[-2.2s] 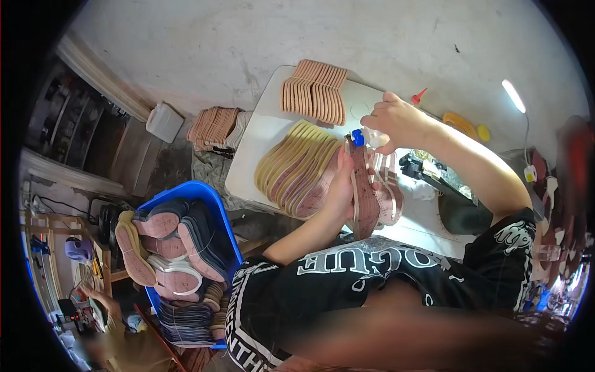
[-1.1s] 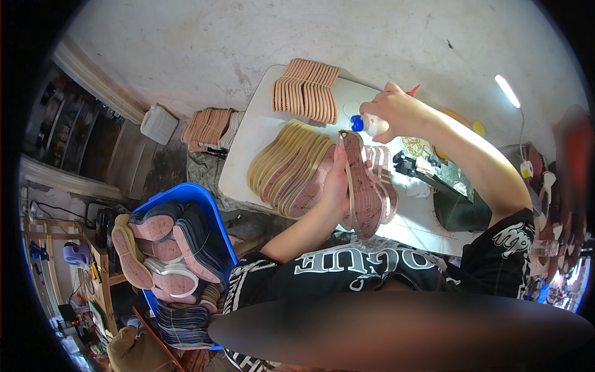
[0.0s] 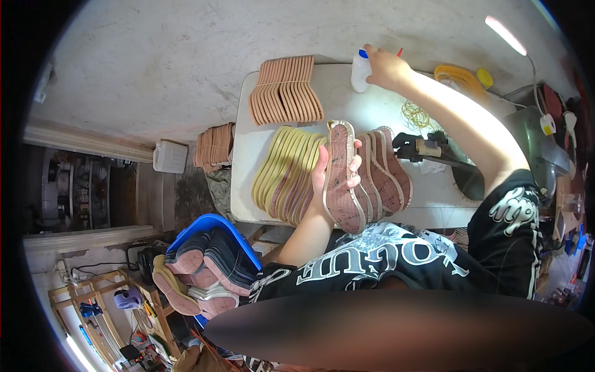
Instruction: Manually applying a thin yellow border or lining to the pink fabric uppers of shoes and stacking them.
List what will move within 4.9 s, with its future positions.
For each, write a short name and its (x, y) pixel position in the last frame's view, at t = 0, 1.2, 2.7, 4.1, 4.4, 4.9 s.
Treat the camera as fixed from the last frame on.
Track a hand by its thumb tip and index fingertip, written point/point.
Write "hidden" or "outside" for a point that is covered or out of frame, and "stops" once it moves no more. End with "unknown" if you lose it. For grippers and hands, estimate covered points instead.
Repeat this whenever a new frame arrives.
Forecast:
pink insole with folded pale trim: (341, 177) (318, 133) (324, 118) stops
pink insole with yellow border: (309, 191) hidden (356, 149) (389, 149) (396, 150) (393, 143)
left hand: (319, 146)/(353, 137) (286, 108)/(315, 91) (371, 180)/(325, 134) (395, 119)/(382, 106) (404, 121)/(385, 113) (403, 108)/(382, 112)
right hand: (370, 79)/(371, 52) (384, 225)/(376, 215) (367, 212)/(363, 192) (404, 178)/(394, 169) (412, 177)/(401, 168) (404, 176)/(392, 171)

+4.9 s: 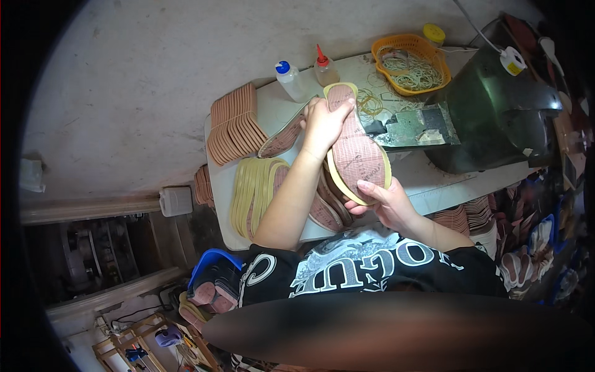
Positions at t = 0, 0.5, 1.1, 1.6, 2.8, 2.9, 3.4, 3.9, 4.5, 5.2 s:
white glue bottle with blue cap: (290, 81) (286, 82) (301, 57) stops
pink insole with yellow border: (352, 144) (339, 129) (338, 130) (333, 129) (353, 191) (359, 191) (361, 168) (350, 135) (342, 124) (319, 179)
left hand: (352, 103)/(335, 111) (301, 97)/(273, 84) (341, 136)/(348, 108) (342, 143)/(340, 134) (354, 150)/(348, 170) (357, 150)/(354, 168) (350, 143)/(339, 157) (338, 111)/(309, 105) (347, 136)/(340, 122) (344, 146)/(331, 153)
right hand: (362, 184)/(352, 179) (355, 176)/(344, 174) (353, 166)/(341, 169) (354, 168)/(342, 165) (357, 188)/(350, 179) (364, 178)/(356, 169) (376, 207)/(372, 213) (364, 165)/(352, 169) (360, 149)/(346, 159) (359, 145)/(350, 150)

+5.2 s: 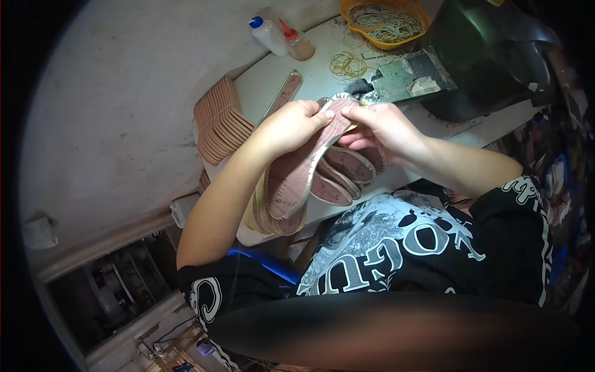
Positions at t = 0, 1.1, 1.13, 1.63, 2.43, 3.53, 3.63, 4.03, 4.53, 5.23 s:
pink insole with yellow border: (310, 156) (350, 126) (347, 127) (316, 156) (326, 169) stops
pink insole with yellow border: (288, 221) (288, 221) (288, 221) (288, 221) (251, 185) (306, 131) (307, 133) (344, 115) (330, 102) (303, 88)
left hand: (331, 116)/(320, 126) (320, 81)/(318, 106) (318, 84)/(319, 108) (287, 149)/(280, 136) (282, 187)/(244, 168) (329, 115)/(309, 105) (317, 101)/(303, 95) (330, 85)/(319, 87) (323, 77)/(301, 68) (326, 111)/(311, 99)
right hand: (347, 110)/(339, 117) (360, 131)/(350, 139) (355, 140)/(347, 147) (338, 199)/(329, 167) (347, 212)/(335, 188) (343, 158)/(347, 157) (341, 157)/(335, 151) (365, 136)/(355, 134) (354, 141)/(346, 149) (345, 118)/(334, 131)

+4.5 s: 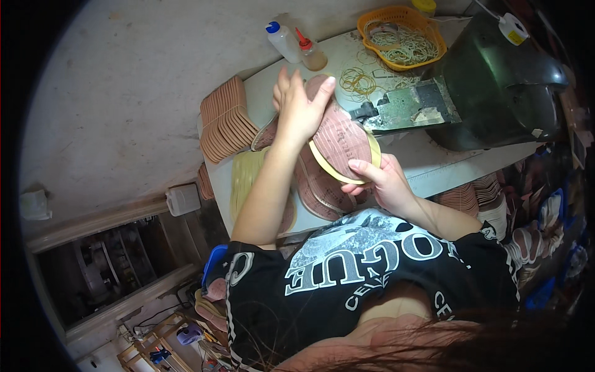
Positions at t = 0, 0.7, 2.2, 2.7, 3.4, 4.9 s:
pink insole with yellow border: (336, 133) (318, 123) (357, 175) (353, 153) (336, 113) (306, 161)
left hand: (333, 93)/(312, 79) (331, 127)/(318, 112) (344, 125)/(339, 155) (342, 133)/(332, 150) (338, 110)/(347, 68) (336, 137)/(324, 145)
right hand: (354, 162)/(345, 167) (348, 138)/(336, 148) (361, 161)/(355, 156) (371, 196)/(365, 197) (348, 142)/(339, 147) (355, 133)/(343, 144)

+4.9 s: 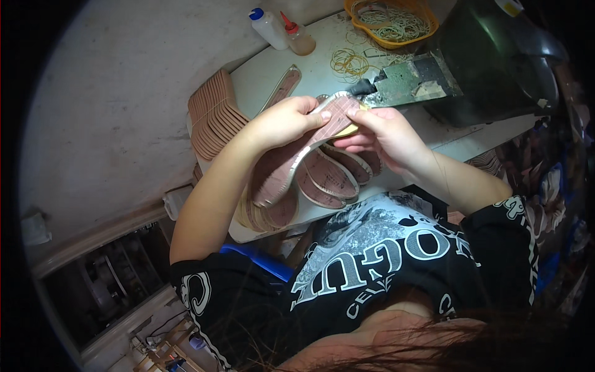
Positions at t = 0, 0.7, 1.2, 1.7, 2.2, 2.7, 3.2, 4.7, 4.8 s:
pink insole with yellow border: (302, 145) (367, 138) (328, 138) (312, 165) (314, 180) stops
pink insole with yellow border: (279, 210) (279, 210) (279, 210) (269, 178) (279, 171) (325, 165) (308, 131) (306, 99) (305, 100)
left hand: (332, 118)/(320, 127) (347, 105)/(328, 134) (300, 90)/(307, 115) (291, 197)/(261, 180) (296, 173)/(279, 152) (333, 152)/(329, 139) (309, 98)/(307, 92) (326, 109)/(317, 91) (324, 106)/(311, 89)
right hand: (353, 112)/(341, 124) (391, 154)/(382, 155) (344, 153)/(333, 161) (347, 192)/(326, 172) (335, 203)/(319, 171) (352, 182)/(356, 185) (351, 165)/(340, 154) (347, 123)/(333, 131) (347, 119)/(333, 131)

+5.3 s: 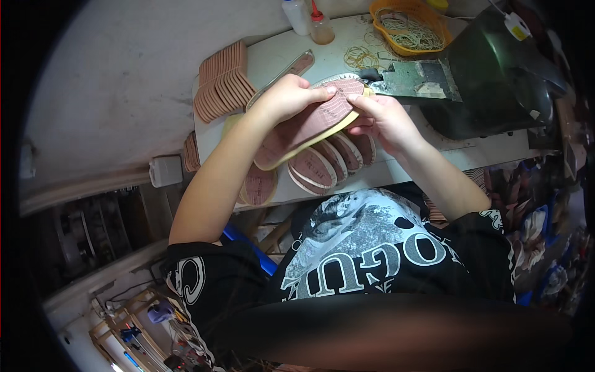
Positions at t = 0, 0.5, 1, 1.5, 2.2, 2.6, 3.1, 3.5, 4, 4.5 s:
pink insole with yellow border: (309, 123) (359, 132) (351, 115) (345, 90) (325, 86) (301, 116) (331, 137) (370, 123) (319, 122) (313, 141)
left hand: (331, 94)/(315, 105) (355, 107)/(345, 130) (341, 87)/(326, 105) (331, 57)/(303, 36) (333, 83)/(321, 78) (335, 96)/(316, 101) (340, 96)/(333, 111) (351, 84)/(331, 110) (298, 87)/(305, 103) (280, 175)/(253, 152)
right hand: (353, 97)/(344, 105) (365, 112)/(357, 113) (363, 178)/(357, 183) (358, 118)/(345, 126) (357, 94)/(338, 105) (356, 88)/(341, 99) (349, 92)/(345, 102) (396, 133)/(383, 138) (333, 150)/(323, 147) (336, 173)/(334, 135)

